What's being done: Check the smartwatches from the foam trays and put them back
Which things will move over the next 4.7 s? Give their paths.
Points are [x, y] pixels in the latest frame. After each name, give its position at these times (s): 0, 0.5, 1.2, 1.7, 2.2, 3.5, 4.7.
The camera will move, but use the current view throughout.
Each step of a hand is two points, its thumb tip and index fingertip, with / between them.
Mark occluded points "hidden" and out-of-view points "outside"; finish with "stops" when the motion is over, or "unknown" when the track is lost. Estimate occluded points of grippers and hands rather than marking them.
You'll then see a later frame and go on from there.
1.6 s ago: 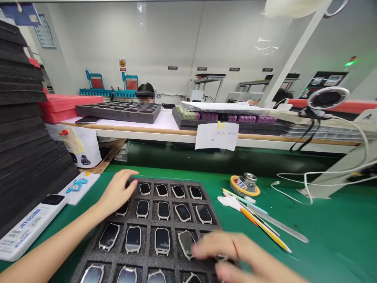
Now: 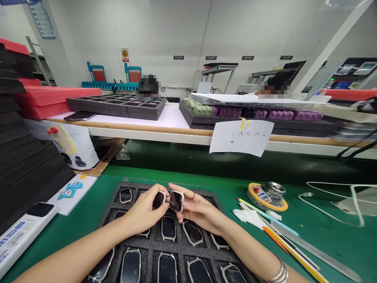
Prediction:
silver smartwatch: [176, 201] [176, 201] [177, 202] [176, 201] [176, 202] [182, 197] [200, 200]
silver smartwatch: [158, 200] [158, 201] [158, 201] [158, 200] [158, 201] [166, 199] [170, 200]
left hand: [168, 202]/[167, 199] [167, 203]/[167, 200] [167, 201]/[166, 200] [167, 200]/[166, 199] [166, 202]/[166, 200] [168, 207]/[172, 191] [172, 209]/[180, 192]
right hand: [183, 204]/[170, 185] [182, 204]/[171, 185] [182, 205]/[170, 186] [183, 205]/[171, 186] [182, 205]/[170, 186] [180, 198]/[174, 189] [196, 210]/[190, 187]

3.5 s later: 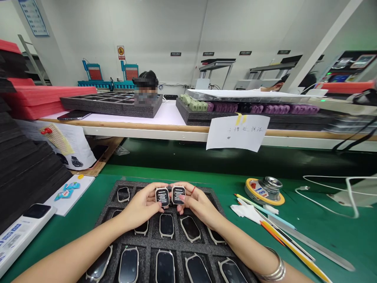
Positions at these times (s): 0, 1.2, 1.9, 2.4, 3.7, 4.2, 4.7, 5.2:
silver smartwatch: [178, 195] [196, 197] [207, 202] stops
silver smartwatch: [163, 197] [167, 198] [178, 198] [175, 200] hidden hidden hidden [186, 197]
silver smartwatch: hidden hidden hidden hidden [164, 200] [168, 202] [168, 206] [168, 213]
silver smartwatch: hidden [143, 197] [143, 197] [143, 197] [145, 200] [145, 201] [143, 209] [142, 215]
left hand: [165, 205]/[168, 189] [169, 207]/[177, 190] [181, 189]/[180, 184] [179, 211]/[181, 191] [151, 190]/[146, 195] [150, 198]/[147, 199] [146, 182]/[157, 208] [146, 188]/[154, 213]
right hand: [177, 196]/[171, 187] [193, 207]/[187, 184] [206, 201]/[199, 195] [208, 201]/[200, 197] [174, 202]/[168, 195] [164, 205]/[165, 203] [173, 203]/[161, 187] [175, 211]/[160, 194]

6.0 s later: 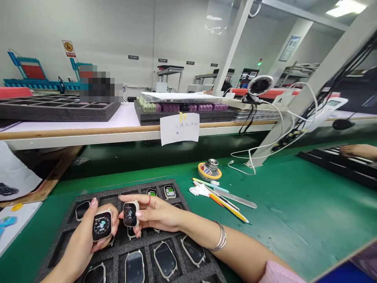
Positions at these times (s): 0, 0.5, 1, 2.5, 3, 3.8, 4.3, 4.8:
silver smartwatch: [130, 214] [129, 219] [127, 221] [134, 206] [137, 202] [136, 207] stops
silver smartwatch: [102, 225] [98, 228] [99, 229] [108, 220] [117, 211] [121, 216] stops
left hand: [104, 198]/[115, 224] [104, 199]/[113, 225] [103, 200]/[114, 224] [110, 196]/[122, 210] [113, 193]/[120, 191] [122, 209]/[130, 200] [127, 214]/[132, 202] [119, 210]/[129, 203]
right hand: [138, 217]/[121, 198] [136, 219]/[120, 202] [134, 221]/[120, 203] [137, 202]/[126, 191] [139, 195]/[126, 194] [136, 205]/[131, 199] stops

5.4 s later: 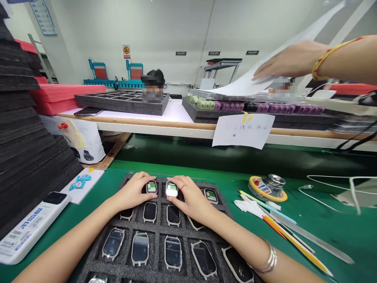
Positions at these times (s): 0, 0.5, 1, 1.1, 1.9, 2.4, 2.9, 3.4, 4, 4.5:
silver smartwatch: [133, 186] [133, 187] [137, 184] [149, 188] [153, 202] stops
silver smartwatch: [219, 216] [219, 216] [212, 192] [200, 186] [175, 205] [175, 203] stops
left hand: [156, 194]/[159, 178] [137, 181]/[132, 184] [149, 185]/[139, 186] [163, 189]/[156, 191] [156, 180]/[163, 201] [151, 178]/[161, 204] [151, 178]/[161, 204] stops
right hand: [170, 198]/[166, 182] [217, 205]/[230, 221] [207, 189]/[205, 188] [199, 180]/[191, 177] [182, 203]/[167, 188] [182, 204]/[169, 187] [183, 204]/[171, 189] [183, 205]/[171, 189] [182, 205]/[170, 188] [182, 201]/[170, 188]

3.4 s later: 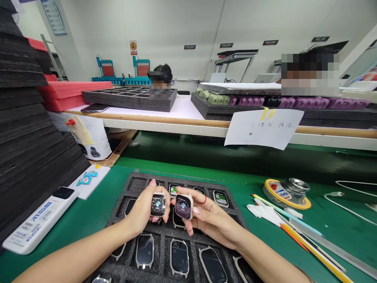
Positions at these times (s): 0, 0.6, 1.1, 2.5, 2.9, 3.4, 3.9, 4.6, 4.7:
silver smartwatch: [158, 204] [158, 204] [157, 203] [173, 200] [172, 200] [165, 194] [135, 185] stops
silver smartwatch: [183, 206] [183, 206] [184, 204] [194, 199] [194, 200] [195, 205] [234, 237] [254, 251] [254, 251]
silver smartwatch: [204, 224] [204, 224] [204, 224] [204, 224] [204, 224] [204, 224] [204, 224] [209, 225] [202, 212]
left hand: [158, 178]/[167, 205] [157, 181]/[167, 203] [158, 180]/[165, 203] [174, 197]/[182, 192] [177, 199]/[181, 193] [173, 199]/[171, 182] [137, 187]/[140, 174] [184, 227]/[184, 214] [185, 223]/[187, 215]
right hand: [191, 209]/[178, 190] [190, 208]/[177, 189] [190, 205]/[177, 189] [188, 199]/[180, 187] [192, 198]/[181, 188] [187, 207]/[183, 183] [242, 241]/[228, 215] [206, 226]/[202, 217] [199, 209]/[196, 205]

